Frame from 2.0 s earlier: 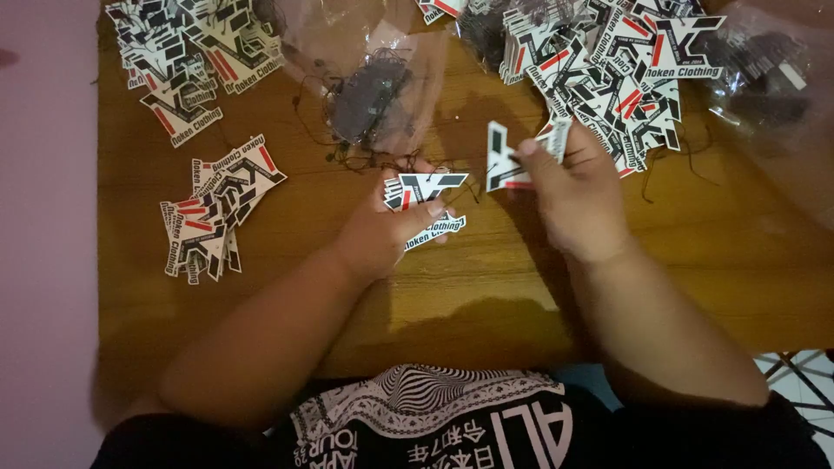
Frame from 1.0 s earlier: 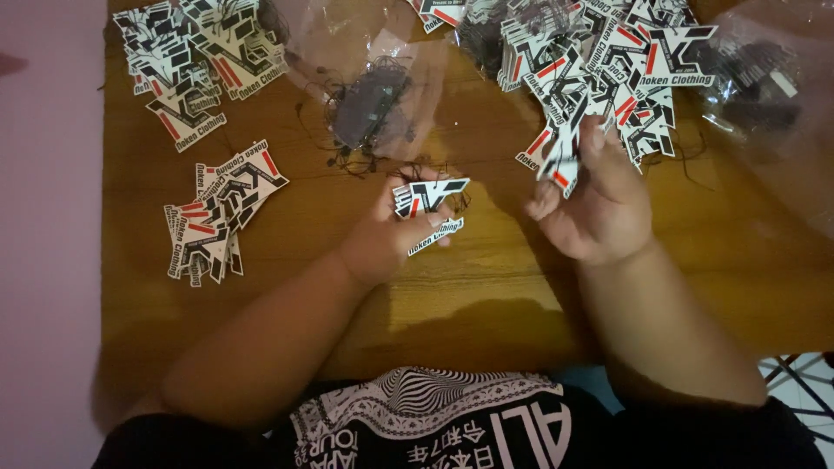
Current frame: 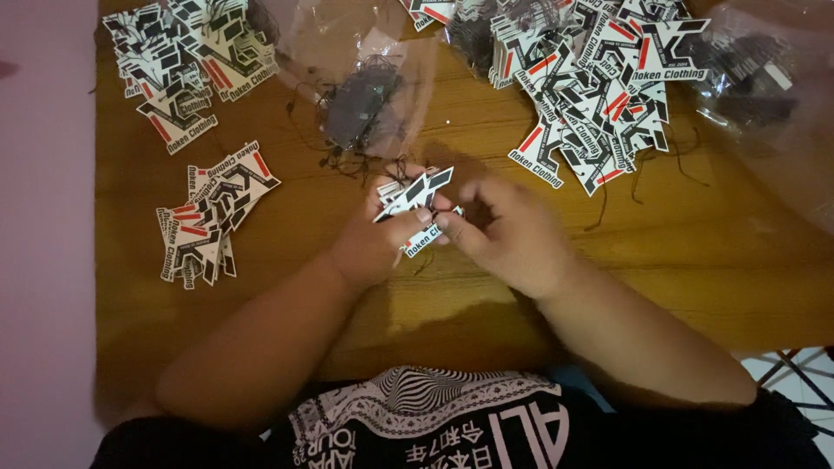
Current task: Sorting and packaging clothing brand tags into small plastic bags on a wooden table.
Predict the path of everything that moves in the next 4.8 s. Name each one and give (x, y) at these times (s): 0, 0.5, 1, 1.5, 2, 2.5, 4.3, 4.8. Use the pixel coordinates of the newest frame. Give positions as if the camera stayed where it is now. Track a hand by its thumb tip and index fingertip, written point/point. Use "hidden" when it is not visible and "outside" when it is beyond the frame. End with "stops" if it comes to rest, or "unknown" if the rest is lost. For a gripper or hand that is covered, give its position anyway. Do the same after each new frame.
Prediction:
stack of clothing tags with strings: (417, 211) (427, 234) (434, 237) (430, 265) (422, 271) (423, 259) hidden hidden
left hand: (428, 217)/(420, 174) (434, 238)/(442, 195) (439, 242)/(460, 206) (418, 275)/(473, 228) (401, 275)/(437, 248) (397, 263)/(443, 236) (425, 195)/(456, 194) (410, 195)/(465, 197)
right hand: (443, 214)/(464, 204) (436, 257)/(425, 188) (424, 261)/(429, 188) (434, 280)/(418, 227) (449, 295)/(451, 256) (448, 280)/(449, 254) unknown

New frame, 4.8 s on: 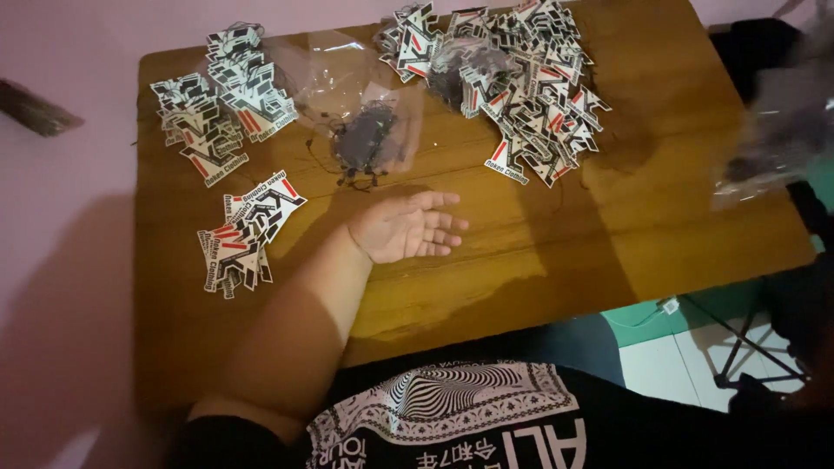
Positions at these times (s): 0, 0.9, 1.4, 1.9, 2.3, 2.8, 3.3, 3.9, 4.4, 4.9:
stack of clothing tags with strings: hidden hidden (787, 292) (751, 279) (731, 274) (726, 293) (706, 292) (727, 277) (793, 249) (572, 221)
large clear bag holding dark tags: hidden (452, 158) (457, 195) (467, 220) (484, 219) stops
small clear plastic bag: (332, 68) (332, 68) (332, 68) (332, 68) (332, 68) (339, 72) (344, 67) (316, 40) (398, 96) (437, 179)
left hand: (420, 194)/(459, 197) (418, 222)/(434, 177) (414, 201)/(420, 161) (430, 210)/(404, 175) (327, 109)/(317, 116) (345, 68)/(295, 72) (332, 65)/(322, 43) (307, 12)/(303, 7) (359, 107)/(362, 89) (483, 223)/(468, 201)

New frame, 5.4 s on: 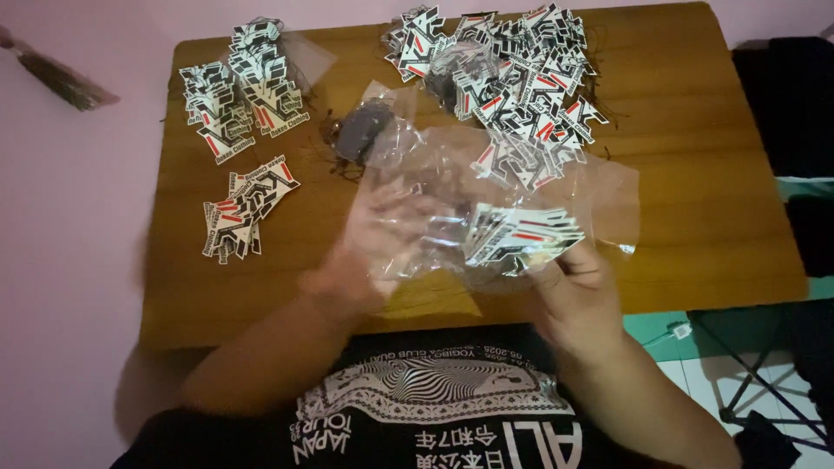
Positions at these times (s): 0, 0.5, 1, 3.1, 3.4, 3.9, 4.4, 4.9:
stack of clothing tags with strings: (521, 236) (442, 303) (418, 302) (375, 246) (382, 251) (385, 271) stops
large clear bag holding dark tags: (437, 215) (437, 215) (437, 215) (707, 108) (684, 139) stops
small clear plastic bag: (424, 221) (409, 322) (421, 320) (390, 242) (393, 243) (399, 252) (406, 257) (402, 251)
left hand: (395, 230)/(404, 199) (332, 360)/(451, 276) (401, 356)/(406, 327) (366, 254)/(378, 248) (375, 261)/(370, 247) (392, 276)/(403, 254) (400, 290)/(396, 265) (400, 281)/(389, 238)
right hand: (530, 253)/(517, 238) (459, 313)/(450, 276) (432, 309)/(423, 279) (709, 76)/(711, 71) (570, 201)/(614, 191) (396, 283)/(387, 260) (393, 282)/(385, 267) (384, 285)/(387, 271)

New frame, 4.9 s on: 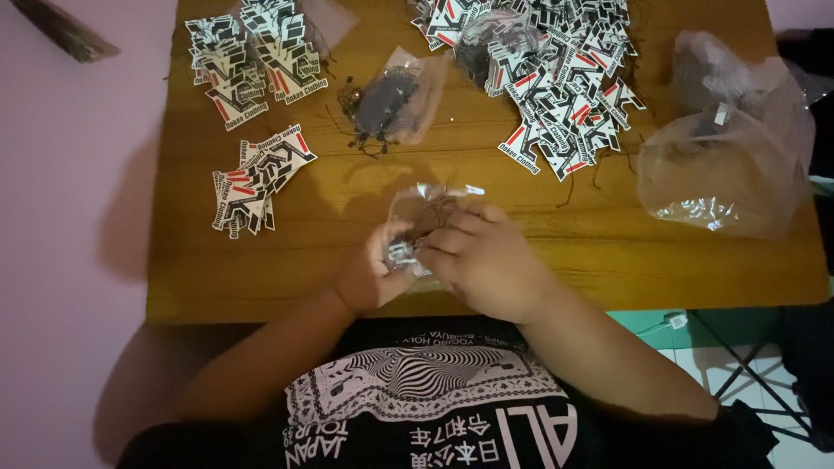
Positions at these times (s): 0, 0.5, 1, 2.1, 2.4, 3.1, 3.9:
stack of clothing tags with strings: (407, 255) (424, 246) stops
small bunch of logo tags: (447, 16) (447, 16) outside outside outside outside outside
left hand: (431, 264)/(422, 218) (409, 314)/(382, 224) (359, 271)/(346, 228) (357, 267)/(348, 237) (358, 267)/(348, 237) (358, 265)/(348, 234) (360, 264)/(345, 227)
right hand: (416, 268)/(420, 253) (452, 229)/(450, 195) (451, 30)/outside (433, 26)/outside (434, 31)/outside outside outside

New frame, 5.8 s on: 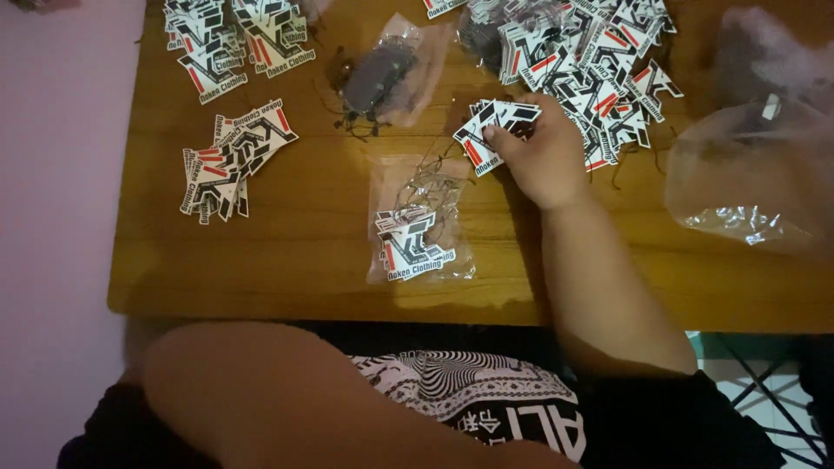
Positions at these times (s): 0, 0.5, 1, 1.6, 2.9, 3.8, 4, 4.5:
small bunch of logo tags: (493, 132) (489, 116) (488, 120) (474, 137) (470, 137) (463, 118) stops
single white logo tag: hidden hidden hidden hidden (467, 129) (471, 156) (478, 149) (495, 135)
right hand: (495, 131)/(521, 109) (493, 123)/(519, 97) (489, 126)/(513, 97) (466, 152)/(502, 95) (498, 133)/(506, 113) (498, 164)/(500, 155) (512, 154)/(510, 152) (531, 131)/(537, 120)

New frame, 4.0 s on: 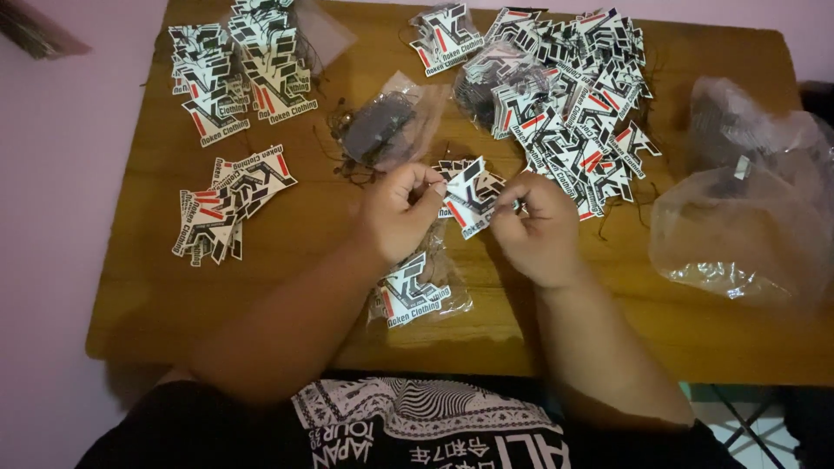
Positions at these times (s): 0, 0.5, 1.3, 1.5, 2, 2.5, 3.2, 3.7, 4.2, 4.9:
single white logo tag: (470, 198) (486, 186) (460, 217) (458, 220) (465, 204) (490, 155) (433, 182) (421, 184) (415, 174) (378, 163)
left hand: (444, 199)/(444, 194) (426, 184)/(431, 183) (440, 182)/(443, 180) (451, 196)/(445, 183) (404, 164)/(392, 152) (428, 196)/(433, 186) (431, 183)/(448, 171) (424, 179)/(432, 161) (418, 177)/(425, 155) (350, 143)/(379, 145)
right hand: (502, 204)/(501, 202) (520, 183)/(526, 173) (482, 219)/(478, 210) (478, 221)/(474, 214) (492, 213)/(474, 208) (500, 198)/(485, 196) (436, 239)/(452, 187) (473, 214)/(464, 192) (451, 215)/(475, 171) (454, 218)/(474, 164)

